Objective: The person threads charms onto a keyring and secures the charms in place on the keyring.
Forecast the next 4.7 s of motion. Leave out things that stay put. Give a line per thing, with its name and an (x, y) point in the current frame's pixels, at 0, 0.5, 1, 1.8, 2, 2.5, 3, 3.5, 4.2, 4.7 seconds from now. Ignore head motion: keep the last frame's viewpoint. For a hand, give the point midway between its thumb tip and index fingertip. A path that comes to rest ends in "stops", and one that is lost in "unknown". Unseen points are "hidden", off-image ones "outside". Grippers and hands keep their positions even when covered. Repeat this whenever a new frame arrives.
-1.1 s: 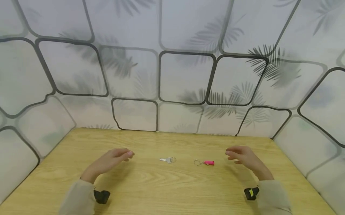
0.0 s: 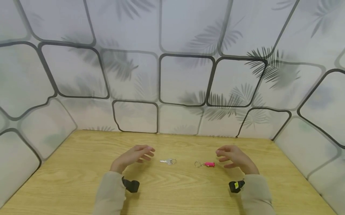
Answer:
left hand: (153, 150) (159, 149) (162, 152) (162, 157) (163, 158) (163, 161) (165, 162) (164, 164) (166, 161) (167, 159)
right hand: (217, 152) (213, 153) (213, 155) (212, 161) (211, 162) (210, 164) (210, 163) (211, 164) (210, 165) (208, 162)

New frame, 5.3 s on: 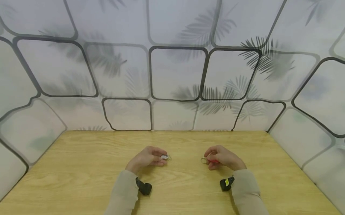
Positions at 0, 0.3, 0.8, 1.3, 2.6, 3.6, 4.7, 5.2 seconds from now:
right hand: (205, 158) (206, 157) (204, 156) (205, 156) (202, 157) (204, 155) (203, 156) (197, 156)

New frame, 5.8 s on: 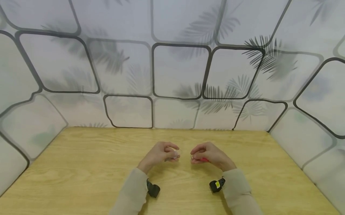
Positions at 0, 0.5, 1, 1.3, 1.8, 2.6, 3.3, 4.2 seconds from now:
pink charm with ring: (203, 159) (202, 160) (200, 160) (199, 161) (200, 158) (198, 158) (196, 156) (195, 160)
right hand: (192, 155) (190, 155) (188, 156) (189, 156) (188, 153) (186, 152) (185, 148) (184, 154)

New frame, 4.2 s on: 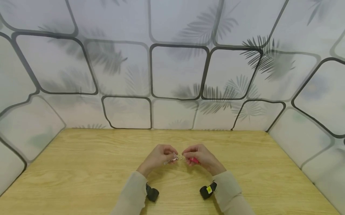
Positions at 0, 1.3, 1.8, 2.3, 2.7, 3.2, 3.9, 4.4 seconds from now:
pink charm with ring: (194, 161) (196, 159) (192, 170) (180, 165) (179, 165) (179, 163) (180, 160) (182, 161)

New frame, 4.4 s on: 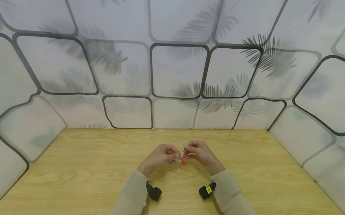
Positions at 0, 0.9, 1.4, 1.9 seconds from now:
pink charm with ring: (183, 160) (200, 162) (195, 154) (197, 150)
left hand: (180, 156) (172, 152) (169, 155) (168, 151)
right hand: (183, 148) (188, 158) (194, 154) (198, 148)

